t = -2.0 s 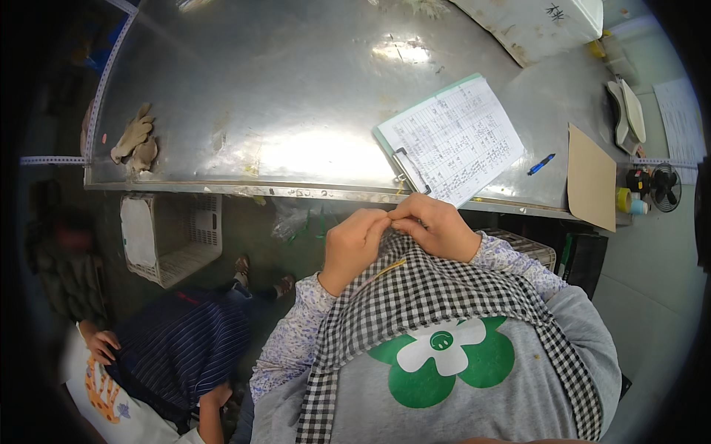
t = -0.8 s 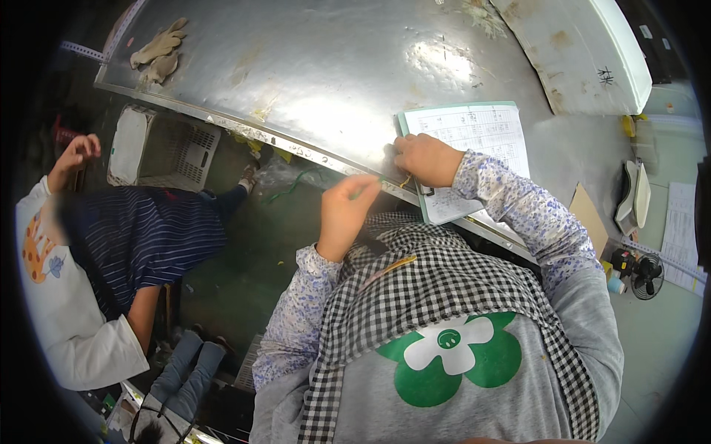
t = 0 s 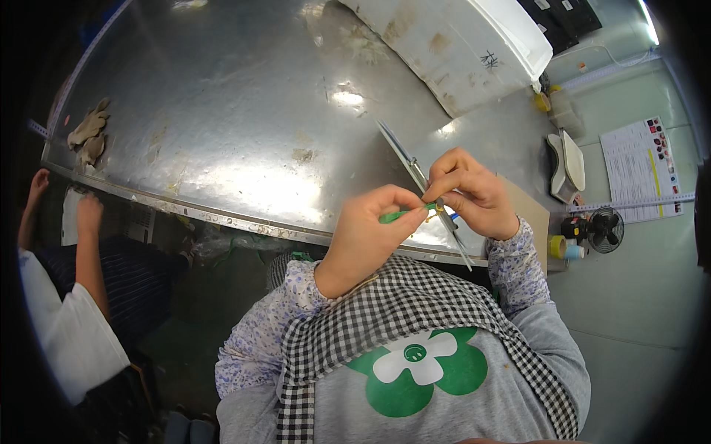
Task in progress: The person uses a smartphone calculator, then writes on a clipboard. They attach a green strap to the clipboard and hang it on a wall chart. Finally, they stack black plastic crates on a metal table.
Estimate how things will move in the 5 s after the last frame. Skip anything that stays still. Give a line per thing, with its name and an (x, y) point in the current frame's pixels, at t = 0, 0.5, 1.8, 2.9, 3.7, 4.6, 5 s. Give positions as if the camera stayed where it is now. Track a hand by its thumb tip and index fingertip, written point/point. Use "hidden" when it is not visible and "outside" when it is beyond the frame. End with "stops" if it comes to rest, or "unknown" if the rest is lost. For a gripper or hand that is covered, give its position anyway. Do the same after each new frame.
green clipboard with paper forms: (428, 194) (398, 192) (383, 179) (370, 181) (349, 188) (336, 188) (403, 166)
green plastic strap: (400, 214) (368, 220) (354, 202) (307, 193) (279, 236) (294, 212) (413, 111)
left hand: (422, 213)/(418, 210) (390, 213)/(384, 212) (326, 244)/(315, 216) (309, 207)/(309, 202) (272, 240)/(275, 236) (251, 256)/(261, 250) outside
right hand: (437, 203)/(429, 199) (404, 205)/(397, 197) (391, 178)/(389, 169) (323, 203)/(317, 192) (297, 231)/(293, 224) (323, 166)/(318, 175) (464, 44)/(431, 32)

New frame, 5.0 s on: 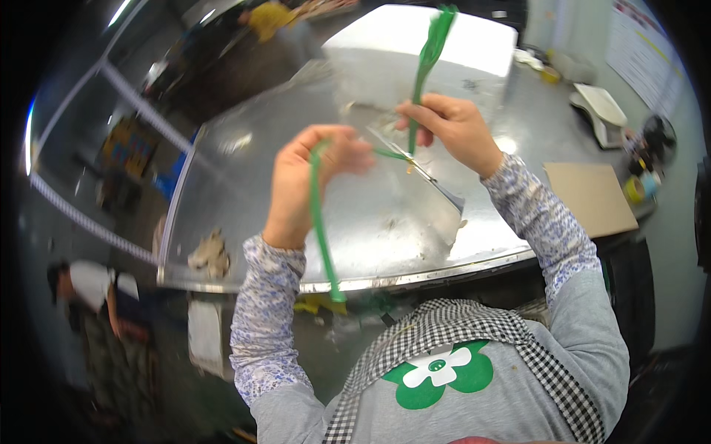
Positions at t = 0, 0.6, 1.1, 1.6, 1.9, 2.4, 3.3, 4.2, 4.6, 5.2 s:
green clipboard with paper forms: (428, 183) (532, 197) (631, 190) (679, 223) (689, 205) (676, 159) hidden (659, 69) (665, 76) (663, 74)
green plastic strap: (407, 155) (522, 106) (644, 117) (697, 167) hidden (687, 140) hidden hidden hidden hidden
left hand: (342, 132)/(357, 126) outside (653, 56)/(652, 65) (693, 175)/(689, 168) (684, 155)/(683, 156) unknown
right hand: (414, 111)/(401, 113) (558, 0)/(541, 17) unknown

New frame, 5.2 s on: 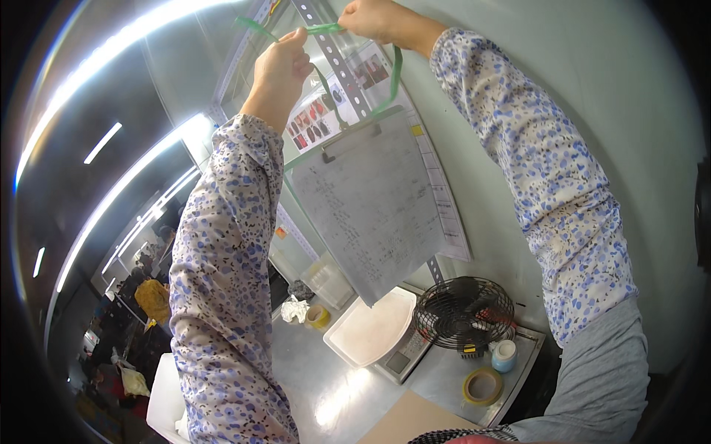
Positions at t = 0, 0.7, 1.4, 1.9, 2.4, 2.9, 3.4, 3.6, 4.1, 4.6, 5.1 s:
green clipboard with paper forms: (369, 202) (390, 211) (375, 218) (380, 203) (401, 204) (403, 207) (394, 209) (395, 210) (396, 212) (395, 212) (388, 214)
green plastic strap: (375, 111) (407, 130) (383, 134) (375, 128) (377, 131) (377, 133) (380, 138) (383, 137) (361, 138) (360, 125) (355, 120)
left hand: (302, 29)/(302, 37) (323, 24)/(329, 32) (322, 37)/(319, 42) (319, 57)/(320, 53) (327, 54)/(333, 50) (329, 52)/(329, 45) (328, 51)/(326, 41) (330, 50)/(329, 41) (300, 77)/(302, 79) (294, 68)/(292, 61) (307, 63)/(308, 68)
right hand: (335, 28)/(343, 29) (330, 33)/(335, 37) (334, 41)/(331, 42) (344, 39)/(348, 38) (342, 34)/(344, 38) (339, 34)/(342, 34) (331, 38)/(333, 37) (334, 41)/(338, 40) (334, 53)/(340, 58) (335, 29)/(335, 31) (327, 41)/(323, 37)

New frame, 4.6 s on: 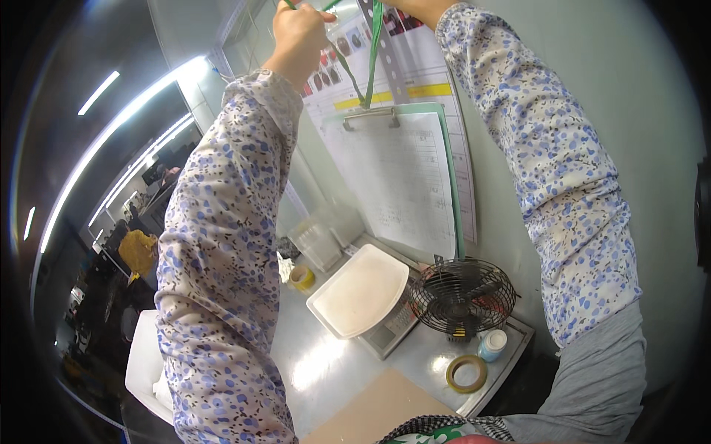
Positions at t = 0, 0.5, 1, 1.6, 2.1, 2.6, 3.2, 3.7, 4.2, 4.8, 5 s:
green clipboard with paper forms: (398, 178) (390, 179) (398, 180) (376, 189) (413, 178) (407, 179) (388, 186) (411, 178) (396, 176) (413, 175) (411, 179)
green plastic strap: (371, 78) (366, 72) (376, 75) (363, 76) (382, 74) (375, 74) (372, 87) (382, 72) (370, 66) (368, 59) (376, 60)
left hand: (307, 8)/(305, 2) (322, 5)/(322, 11) outside/(328, 10) outside outside/(341, 10) outside/(333, 5) (327, 2)/(322, 11) outside (336, 9)/(336, 25) outside/(314, 12) outside/(332, 2)
right hand: outside outside outside outside outside outside (346, 4)/outside outside outside outside outside

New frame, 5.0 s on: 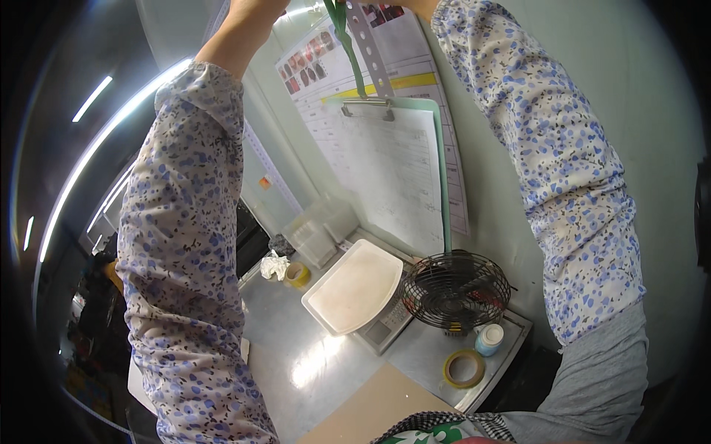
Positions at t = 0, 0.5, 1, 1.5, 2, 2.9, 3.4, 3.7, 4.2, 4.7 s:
green clipboard with paper forms: (394, 172) (389, 166) (378, 167) (388, 163) (397, 169) (396, 184) stops
green plastic strap: (349, 49) (343, 50) (342, 53) (335, 39) (342, 49) (341, 83) stops
left hand: outside outside outside outside outside (206, 193)/(216, 168) (281, 443)/(265, 433) outside outside outside
right hand: outside outside outside outside outside (420, 57)/(430, 54) (520, 230)/(517, 226) (390, 424)/(381, 419) outside outside

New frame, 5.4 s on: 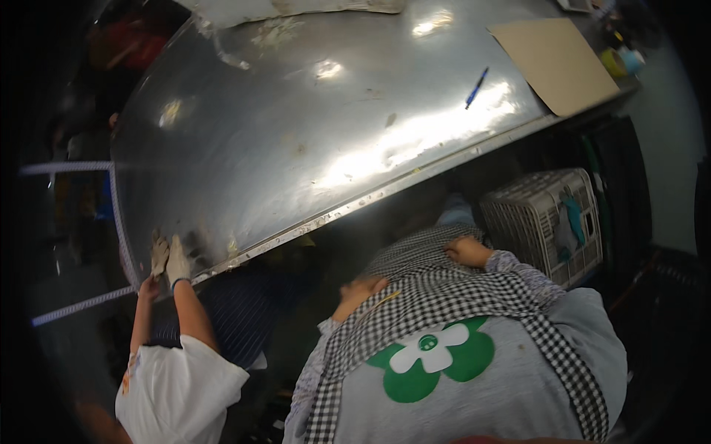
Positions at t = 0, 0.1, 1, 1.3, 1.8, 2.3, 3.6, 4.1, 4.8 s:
blue pen: (477, 88) (477, 88) (442, 87) (465, 61) (502, 37) (600, 1) hidden hidden hidden
left hand: (380, 285)/(370, 277) (358, 295)/(350, 288) (425, 187)/(422, 174) (460, 111)/(446, 79) (498, 69)/(494, 50) (599, 15)/(597, 5) unknown
right hand: (447, 254)/(447, 250) (430, 257)/(428, 251) (455, 95)/(454, 91) (464, 81)/(460, 74) (510, 36)/(511, 44) (609, 7)/(607, 9) unknown

